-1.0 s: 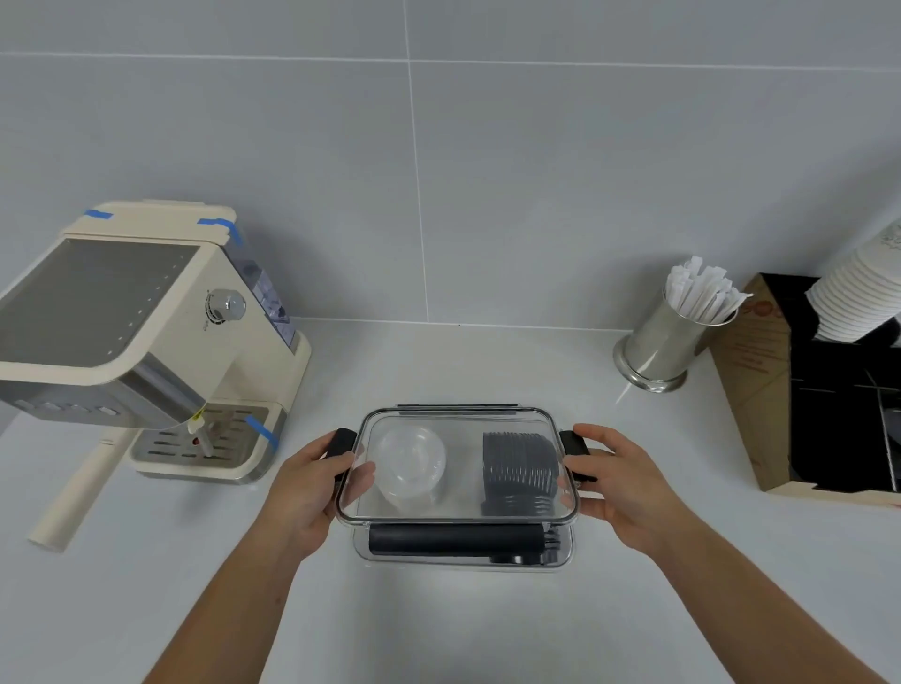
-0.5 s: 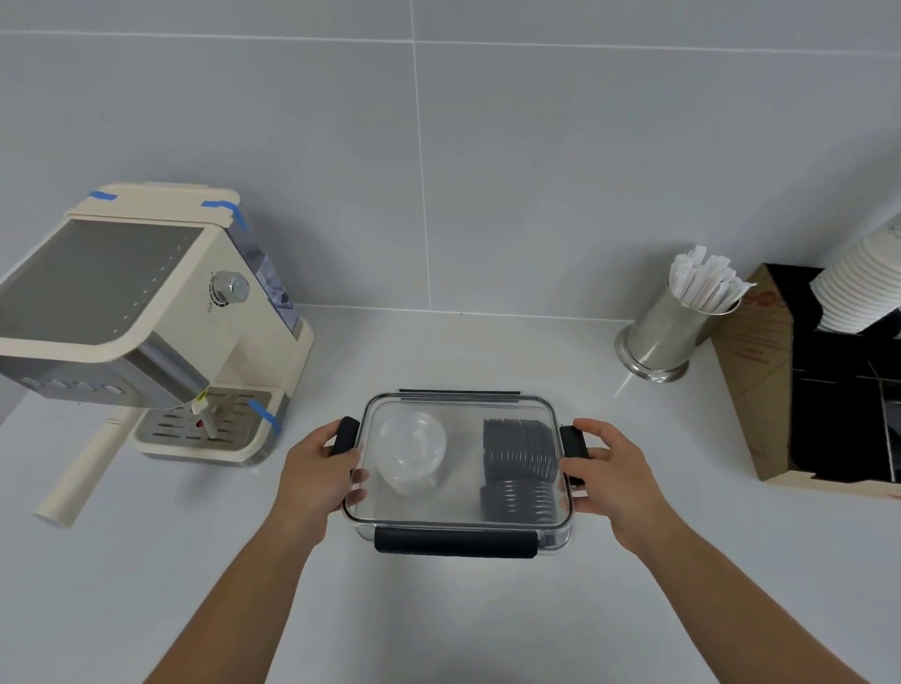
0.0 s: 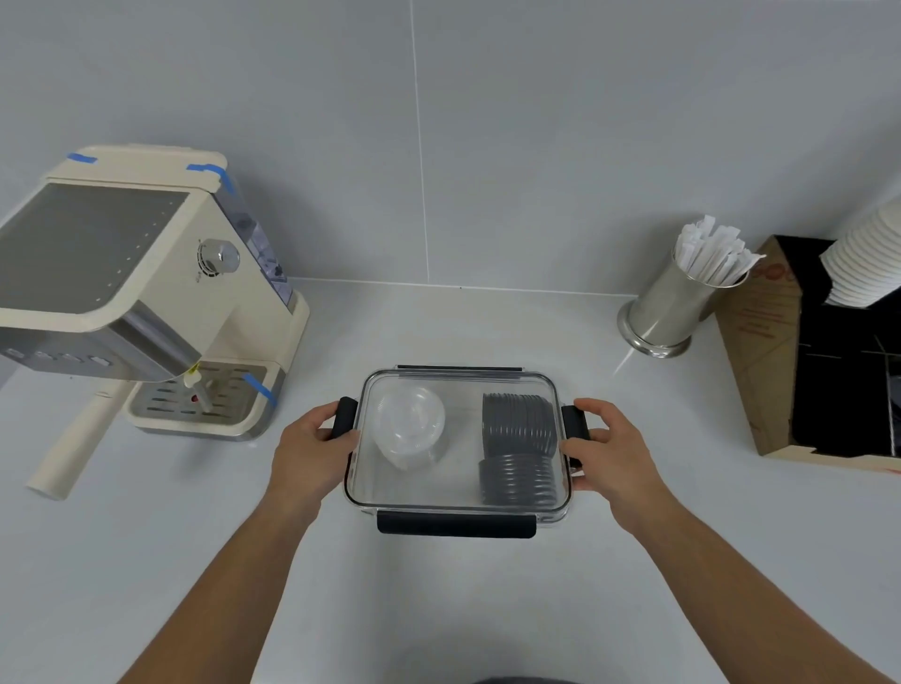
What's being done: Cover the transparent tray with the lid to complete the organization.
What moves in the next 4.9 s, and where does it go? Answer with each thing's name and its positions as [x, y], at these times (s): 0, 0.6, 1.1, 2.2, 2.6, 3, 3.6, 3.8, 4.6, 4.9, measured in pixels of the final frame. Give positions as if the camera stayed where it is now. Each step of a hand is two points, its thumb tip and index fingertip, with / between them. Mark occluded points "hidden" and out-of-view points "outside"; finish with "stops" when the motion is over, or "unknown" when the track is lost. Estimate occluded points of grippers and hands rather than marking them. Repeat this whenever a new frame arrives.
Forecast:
left hand: [360, 430]/[347, 401] [361, 431]/[349, 401] [364, 434]/[355, 404] [365, 438]/[353, 410] [365, 436]/[349, 410] [362, 436]/[339, 415] [362, 438]/[362, 429] [360, 440]/[363, 429] [411, 519]/[409, 464] [423, 543]/[430, 484]
right hand: [560, 453]/[567, 407] [559, 453]/[568, 411] [556, 451]/[571, 411] [560, 458]/[569, 418] [561, 460]/[566, 421] [558, 452]/[575, 422] [558, 455]/[553, 452] [561, 455]/[552, 450] [542, 390]/[541, 373] [507, 372]/[501, 367]

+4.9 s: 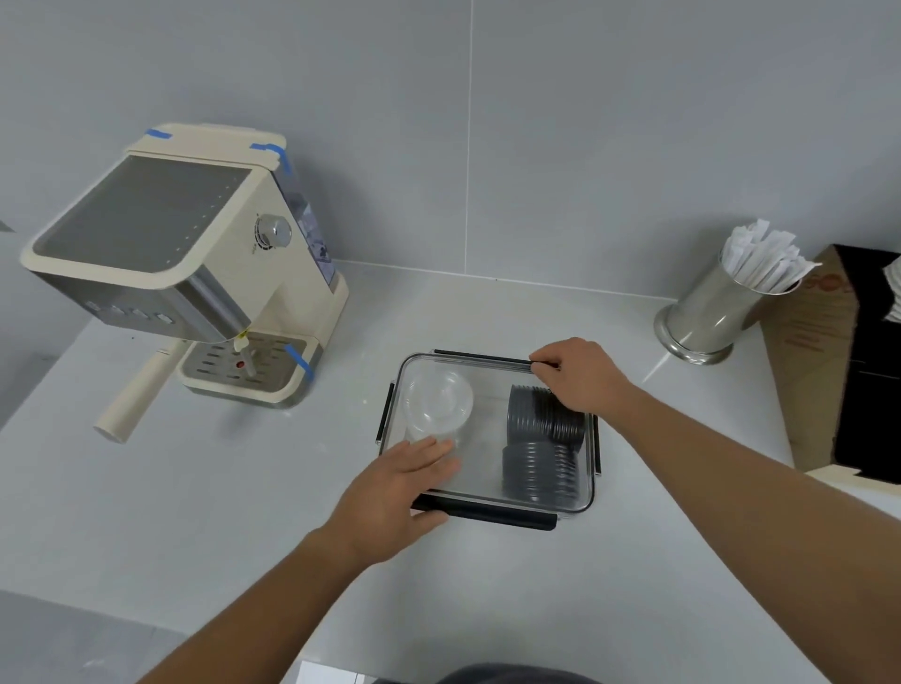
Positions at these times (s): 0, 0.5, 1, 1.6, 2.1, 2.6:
clear lid with black latches: [490, 432] [490, 434] [491, 432] [487, 427] [481, 387] [481, 385]
transparent tray holding cups and cup lids: [490, 437] [490, 437] [490, 437] [487, 434] [481, 395] [480, 393]
left hand: [443, 520]/[454, 464] [444, 512]/[456, 466] [441, 498]/[434, 444] [391, 434]/[390, 410] [390, 390]/[389, 370] [393, 389]/[387, 375]
right hand: [538, 363]/[532, 359] [533, 366]/[527, 370] [563, 379]/[552, 368] [581, 455]/[579, 422] [571, 416]/[563, 387] [571, 418]/[556, 405]

